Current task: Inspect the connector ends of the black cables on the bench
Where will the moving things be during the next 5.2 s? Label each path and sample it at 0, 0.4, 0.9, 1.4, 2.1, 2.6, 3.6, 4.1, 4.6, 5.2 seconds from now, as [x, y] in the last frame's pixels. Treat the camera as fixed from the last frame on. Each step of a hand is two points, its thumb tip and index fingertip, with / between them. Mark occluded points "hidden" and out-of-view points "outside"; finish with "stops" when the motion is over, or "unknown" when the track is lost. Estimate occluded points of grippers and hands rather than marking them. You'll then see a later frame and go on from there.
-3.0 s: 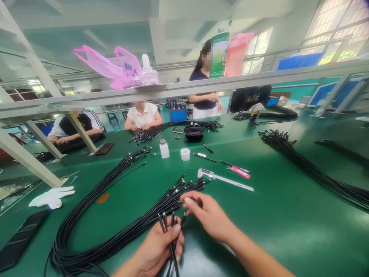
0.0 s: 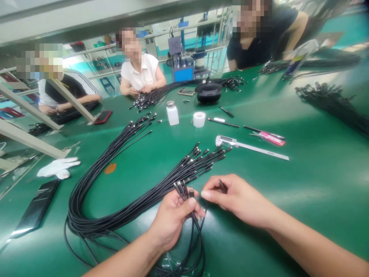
thin black pick tool: [223, 187] [240, 208] [216, 199] [213, 201] [212, 201] [211, 201] [212, 200] [217, 199] [216, 198] [216, 190]
black cable with connector: [203, 222] [217, 246] [219, 249] stops
right hand: [200, 193]/[204, 200] [224, 217]/[234, 220] [206, 201]/[196, 199] [201, 200]/[194, 207] [202, 200]/[196, 209] [201, 198]/[197, 209] [203, 198]/[201, 211] [204, 196]/[206, 212] [203, 195]/[203, 209] [204, 192]/[198, 186]

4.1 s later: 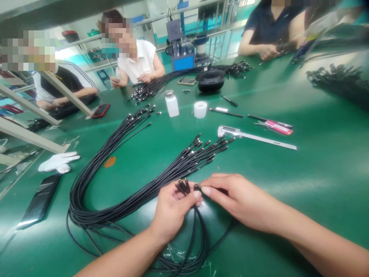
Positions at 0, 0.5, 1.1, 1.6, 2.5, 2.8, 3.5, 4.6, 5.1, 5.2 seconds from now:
thin black pick tool: [218, 191] [217, 190] [217, 182] [217, 178] [217, 186] [214, 192] [214, 195] [215, 196] [218, 194] [217, 194]
left hand: [201, 192]/[198, 189] [201, 194]/[199, 191] [203, 194]/[197, 188] [204, 195]/[197, 189] [204, 197]/[190, 189] [199, 193]/[191, 184] [199, 193]/[194, 192] stops
right hand: [205, 188]/[206, 204] [203, 187]/[203, 201] [204, 184]/[198, 178] [208, 176]/[212, 186] [204, 190]/[201, 186] [202, 190]/[201, 205] [200, 192]/[196, 205] [203, 193]/[198, 205] [203, 192]/[202, 206] [203, 192]/[203, 207]

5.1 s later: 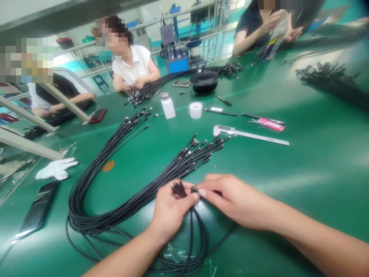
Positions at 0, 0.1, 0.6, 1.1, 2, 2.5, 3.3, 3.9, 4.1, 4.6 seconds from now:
thin black pick tool: [214, 192] [214, 192] [217, 184] [218, 187] [216, 186] [218, 189] [218, 190] [219, 190] [219, 185] [219, 185]
black cable with connector: hidden hidden hidden [208, 216] [217, 231] stops
left hand: [199, 194]/[194, 191] [199, 195]/[194, 191] [200, 195]/[193, 190] [197, 188]/[193, 187] [193, 186]/[191, 184] [197, 190]/[194, 183] [197, 192]/[196, 187] stops
right hand: [200, 191]/[200, 205] [200, 191]/[201, 205] [201, 182]/[200, 194] [207, 192]/[216, 201] [204, 188]/[199, 194] [203, 189]/[203, 204] [203, 190]/[202, 204] [203, 189]/[205, 204] [204, 185]/[208, 201] [203, 185]/[202, 196]

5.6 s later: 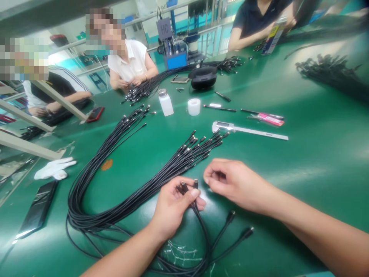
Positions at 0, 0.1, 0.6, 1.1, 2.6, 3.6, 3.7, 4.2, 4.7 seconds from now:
thin black pick tool: [220, 176] [221, 175] [215, 181] [212, 187] [210, 191] [215, 188] [215, 188] [214, 181] [222, 178]
left hand: [200, 190]/[195, 185] [198, 188]/[194, 183] [200, 192]/[193, 185] [197, 190]/[190, 187] [195, 191]/[192, 190] [200, 192]/[196, 189] [200, 192]/[196, 190] [203, 196]/[198, 190] [198, 189]/[195, 184]
right hand: [210, 180]/[208, 186] [209, 179]/[211, 185] [204, 184]/[198, 187] [199, 187]/[198, 197] [198, 190]/[200, 204] [199, 187]/[203, 202] [199, 186]/[203, 201] [197, 185]/[193, 183] [214, 182]/[223, 187]

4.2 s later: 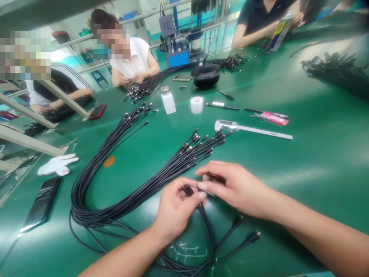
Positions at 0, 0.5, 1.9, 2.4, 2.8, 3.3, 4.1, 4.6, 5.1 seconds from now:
thin black pick tool: [217, 178] [225, 177] [213, 188] [211, 193] [211, 193] [211, 193] [213, 192] [216, 191] [216, 191]
black cable with connector: hidden [220, 215] [217, 229] stops
left hand: [206, 194]/[200, 188] [201, 187]/[197, 182] [198, 188]/[190, 189] [195, 191]/[192, 193] [195, 191]/[192, 194] [195, 192]/[193, 195] [196, 192]/[193, 194] [200, 191]/[195, 193] [200, 192]/[195, 194]
right hand: [200, 182]/[195, 180] [217, 180]/[226, 185] [201, 186]/[194, 193] [200, 192]/[193, 199] [200, 192]/[195, 200] [200, 192]/[198, 202] stops

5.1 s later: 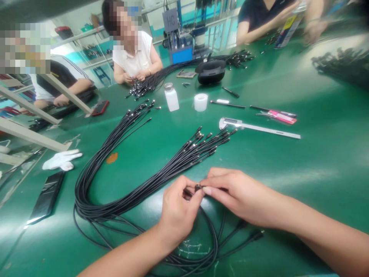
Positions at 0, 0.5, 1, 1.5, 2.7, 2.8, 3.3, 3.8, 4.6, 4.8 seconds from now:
bunch of black cables: [202, 211] [202, 211] [203, 212] [203, 211] [203, 217] [203, 218] [203, 218] [204, 221] stops
left hand: [204, 189]/[199, 191] [204, 190]/[199, 191] [203, 190]/[200, 193] [206, 190]/[199, 191] [212, 197]/[206, 195] [212, 198]/[206, 196] [212, 199]/[206, 196] [212, 202]/[204, 194] stops
right hand: [207, 189]/[201, 199] [207, 188]/[203, 198] [206, 189]/[204, 201] [206, 181]/[199, 184] [208, 186]/[207, 193] [209, 187]/[209, 194] [212, 182]/[215, 189] [211, 191]/[213, 197] [211, 191]/[212, 199] [215, 193]/[214, 199]

